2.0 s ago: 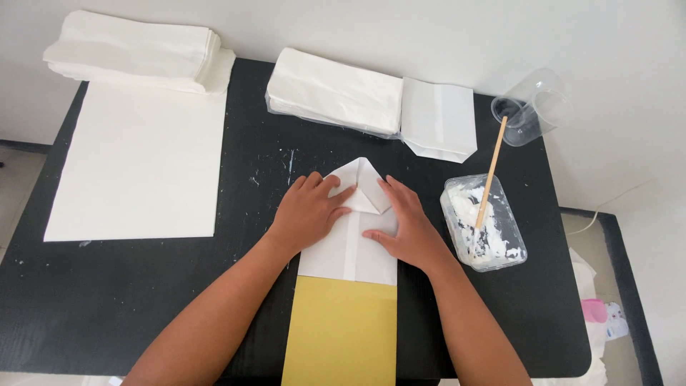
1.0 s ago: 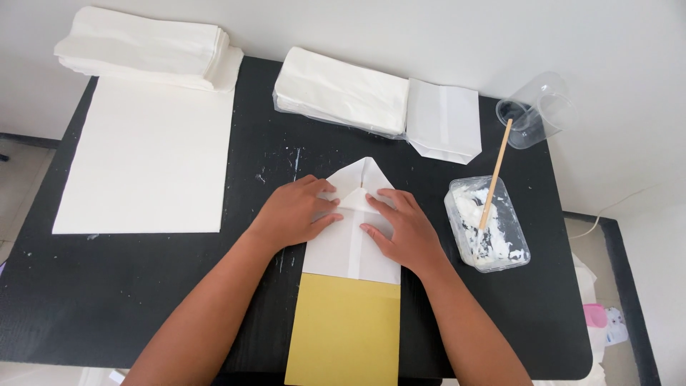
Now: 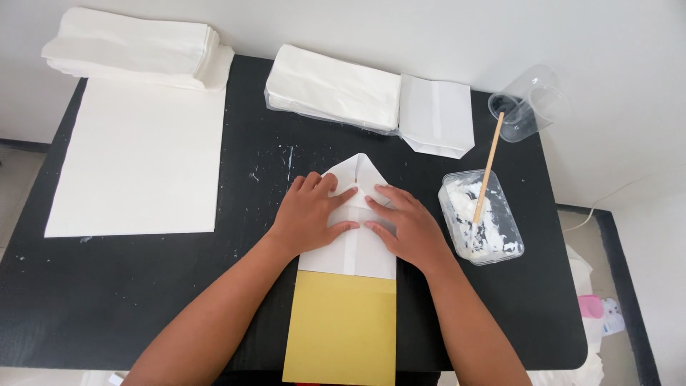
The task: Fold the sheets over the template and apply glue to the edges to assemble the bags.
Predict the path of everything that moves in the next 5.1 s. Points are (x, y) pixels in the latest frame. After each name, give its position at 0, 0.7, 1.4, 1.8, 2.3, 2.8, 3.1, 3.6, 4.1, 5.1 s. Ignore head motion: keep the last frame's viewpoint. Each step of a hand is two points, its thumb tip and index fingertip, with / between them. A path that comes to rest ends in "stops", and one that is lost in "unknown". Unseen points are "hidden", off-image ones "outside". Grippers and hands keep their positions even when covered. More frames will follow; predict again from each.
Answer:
left hand: (356, 224)/(351, 195) (354, 222)/(351, 193) (328, 218)/(330, 205) (333, 210)/(327, 206) (344, 219)/(340, 196) (337, 213)/(333, 199) (331, 212)/(328, 207) (333, 215)/(335, 203) (347, 218)/(347, 190) (344, 225)/(342, 196)
right hand: (371, 224)/(364, 202) (369, 214)/(366, 206) (357, 214)/(351, 189) (364, 215)/(363, 189) (374, 221)/(370, 200) (366, 215)/(368, 190) (365, 218)/(366, 199) (360, 214)/(360, 188) (376, 223)/(375, 208) (431, 183)/(431, 175)

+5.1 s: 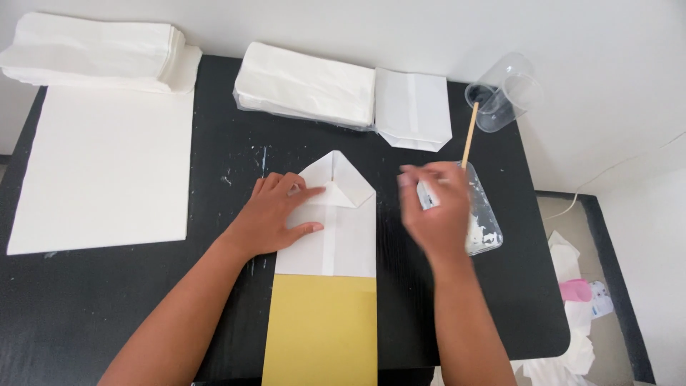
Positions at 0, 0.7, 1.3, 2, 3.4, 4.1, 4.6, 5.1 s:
white paper bag: (329, 218) (332, 217) (333, 218) (333, 217) (332, 247) stops
wooden glue brush: (466, 159) (463, 169) (550, 163) (573, 171) (521, 187) (448, 204) (407, 207) (402, 207)
left hand: (321, 225)/(319, 195) (324, 221)/(321, 195) (318, 214)/(318, 195) (315, 211)/(315, 195) (320, 225)/(316, 203) (356, 271)/(353, 218) stops
right hand: (405, 178)/(404, 170) (457, 170)/(466, 162) (527, 169)/(527, 163) (553, 172)/(553, 167) (512, 183)/(519, 177) (419, 200)/(428, 200) (378, 207)/(384, 204) (375, 207)/(380, 205)

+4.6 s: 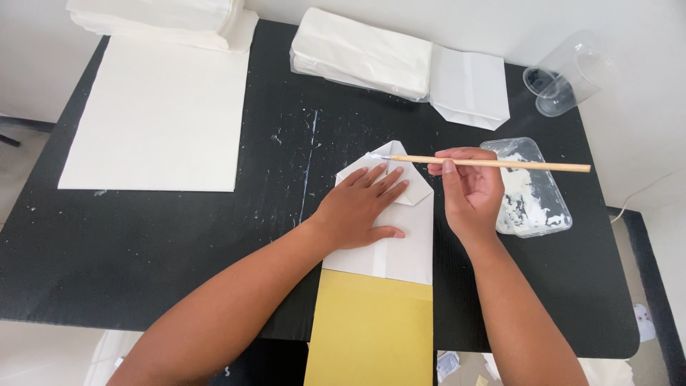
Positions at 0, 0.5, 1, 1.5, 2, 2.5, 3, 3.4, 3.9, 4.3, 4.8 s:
wooden glue brush: (480, 163) (473, 163) (480, 167) (479, 166) (488, 163) (499, 164) (489, 161) (495, 162) (498, 164) (493, 166) (494, 171)
left hand: (408, 236)/(407, 184) (407, 236)/(406, 186) (408, 235)/(406, 185) (408, 234)/(405, 181) (400, 218)/(399, 181) (400, 218)/(400, 181) (399, 218)/(399, 183) (399, 218)/(399, 182) (405, 218)/(397, 176) stops
right hand: (447, 161)/(455, 158) (443, 163)/(450, 160) (450, 161)/(455, 161) (446, 162)/(454, 163) (455, 159)/(461, 159) (469, 156)/(476, 157) (465, 154)/(469, 156) (467, 154)/(473, 156) (468, 155)/(480, 156) (462, 158)/(476, 158) (463, 162)/(477, 166)

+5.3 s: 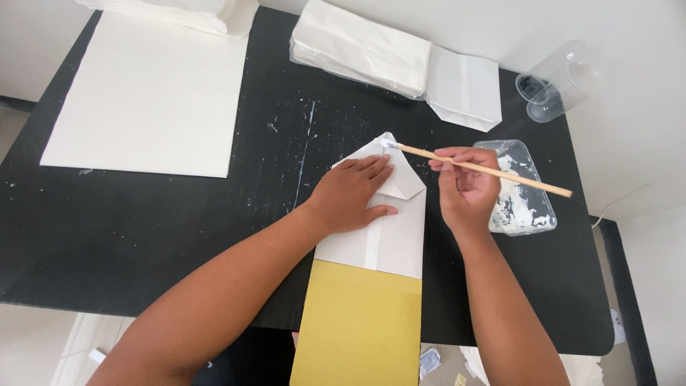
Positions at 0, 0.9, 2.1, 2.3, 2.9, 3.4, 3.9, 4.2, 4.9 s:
wooden glue brush: (476, 167) (493, 162) (509, 172) (500, 170) (664, 160) (551, 161) (546, 159) (524, 149) (524, 149)
left hand: (397, 210)/(391, 171) (396, 210)/(390, 171) (397, 210)/(391, 170) (396, 210)/(390, 171) (387, 205)/(395, 169) (393, 197)/(396, 167) (390, 192)/(395, 161) (388, 192)/(392, 165) (379, 179)/(374, 143)
right hand: (444, 160)/(457, 162) (465, 152)/(481, 152) (471, 161)/(488, 156) (464, 163)/(479, 155) (636, 163)/(678, 150) (533, 159)/(562, 146) (538, 158)/(566, 145) (525, 159)/(554, 142) (388, 190)/(410, 138)

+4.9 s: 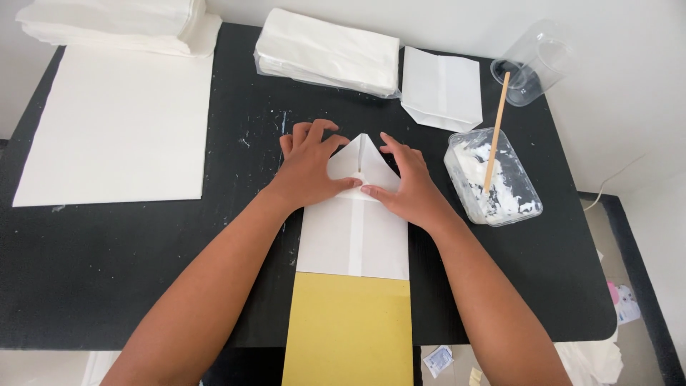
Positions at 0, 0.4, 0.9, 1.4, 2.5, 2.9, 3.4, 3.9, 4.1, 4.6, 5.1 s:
left hand: (355, 183)/(347, 146) (350, 185)/(351, 160) (352, 194)/(353, 178) (350, 189)/(338, 163) (348, 193)/(341, 171) (347, 191)/(338, 168) (347, 191)/(339, 170) (346, 194)/(337, 170) (351, 195)/(350, 178) (347, 194)/(340, 170) (346, 195)/(336, 169)
right hand: (366, 192)/(382, 137) (367, 190)/(371, 153) (366, 189)/(364, 183) (372, 187)/(368, 177) (373, 190)/(370, 178) (375, 188)/(372, 174) (374, 191)/(370, 178) (370, 197)/(363, 183) (375, 189)/(371, 175) (370, 200)/(363, 185) (374, 192)/(371, 177)

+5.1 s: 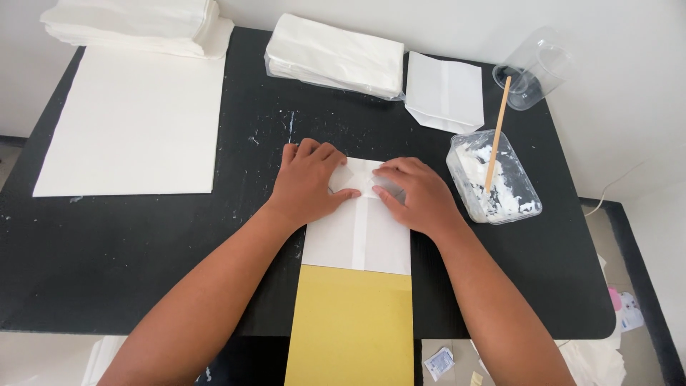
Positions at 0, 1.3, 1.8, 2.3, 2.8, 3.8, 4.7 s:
white paper bag: (359, 213) (361, 214) (360, 219) (365, 235) (443, 166) (400, 124) (516, 114)
yellow cardboard template: (352, 324) (350, 324) (343, 331) (335, 340) (299, 228) (245, 114) (185, 81)
left hand: (352, 192)/(343, 168) (345, 190)/(340, 173) (344, 179)/(343, 148) (361, 182)/(355, 148) (267, 99)/(325, 114) (232, 118)/(231, 112) (164, 95)/(155, 76)
right hand: (380, 190)/(376, 175) (386, 188)/(384, 177) (385, 185)/(394, 163) (392, 185)/(394, 163) (519, 148)/(543, 137) (465, 146)/(459, 154) (573, 151)/(576, 144)

